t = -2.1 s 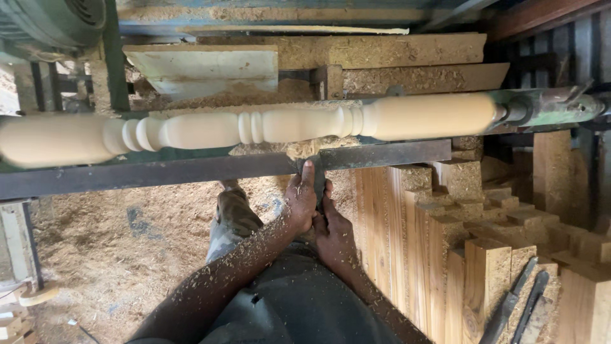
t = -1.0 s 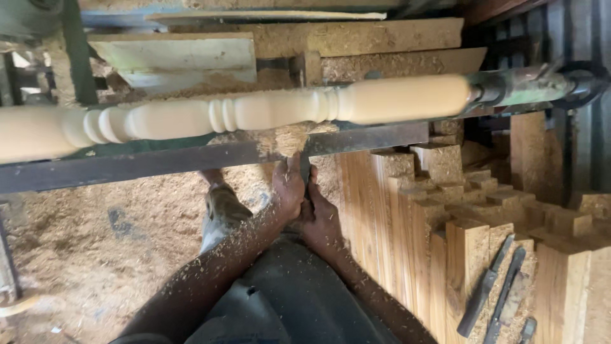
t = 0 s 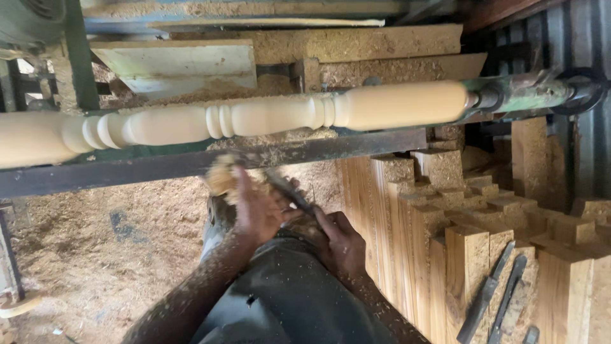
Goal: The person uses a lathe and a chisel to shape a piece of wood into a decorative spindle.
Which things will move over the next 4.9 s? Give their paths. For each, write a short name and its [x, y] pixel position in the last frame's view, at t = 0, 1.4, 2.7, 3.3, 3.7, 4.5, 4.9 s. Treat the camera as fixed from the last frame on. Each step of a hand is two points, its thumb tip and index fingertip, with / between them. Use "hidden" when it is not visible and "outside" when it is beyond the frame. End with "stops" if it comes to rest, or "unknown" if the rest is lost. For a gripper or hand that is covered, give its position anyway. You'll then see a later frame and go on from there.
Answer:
wide flat metal chisel: [296, 198] [303, 179] [300, 179] [300, 179] [298, 179] [295, 179] [293, 179]
left hand: [238, 172]/[275, 176] [289, 153]/[305, 166] [285, 155]/[304, 172] [288, 156]/[304, 171] [285, 155]/[303, 170] stops
right hand: [313, 227]/[317, 200] [301, 202]/[311, 175] [297, 204]/[307, 179] [297, 202]/[308, 176] [294, 203]/[307, 178] [291, 204]/[304, 181] [289, 202]/[301, 175]

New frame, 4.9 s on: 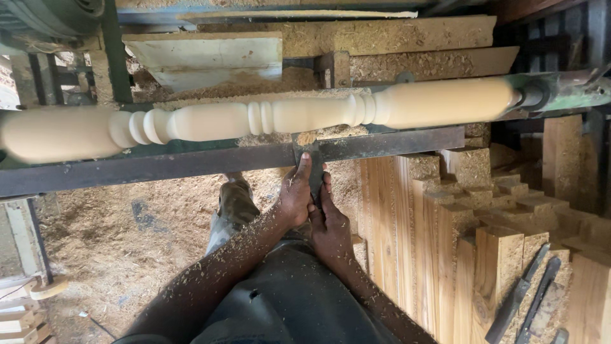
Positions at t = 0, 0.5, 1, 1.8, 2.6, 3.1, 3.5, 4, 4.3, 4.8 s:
wide flat metal chisel: [316, 179] [315, 178] [316, 179] [317, 179] [319, 179] [321, 178] [323, 179] [308, 208] [171, 252] outside
left hand: [304, 155]/[322, 169] [304, 154]/[321, 170] [305, 154]/[319, 173] [307, 155]/[321, 170] [308, 154]/[324, 170] [308, 154]/[325, 172] [310, 156]/[325, 172] [251, 176]/[282, 172] [155, 259]/[171, 227] outside
right hand: [312, 203]/[324, 175] [311, 205]/[323, 182] [312, 204]/[324, 176] [314, 204]/[325, 176] [317, 204]/[328, 177] [317, 202]/[329, 175] [319, 204]/[330, 177] [319, 239]/[320, 211] [217, 262]/[201, 249] outside/[35, 333]

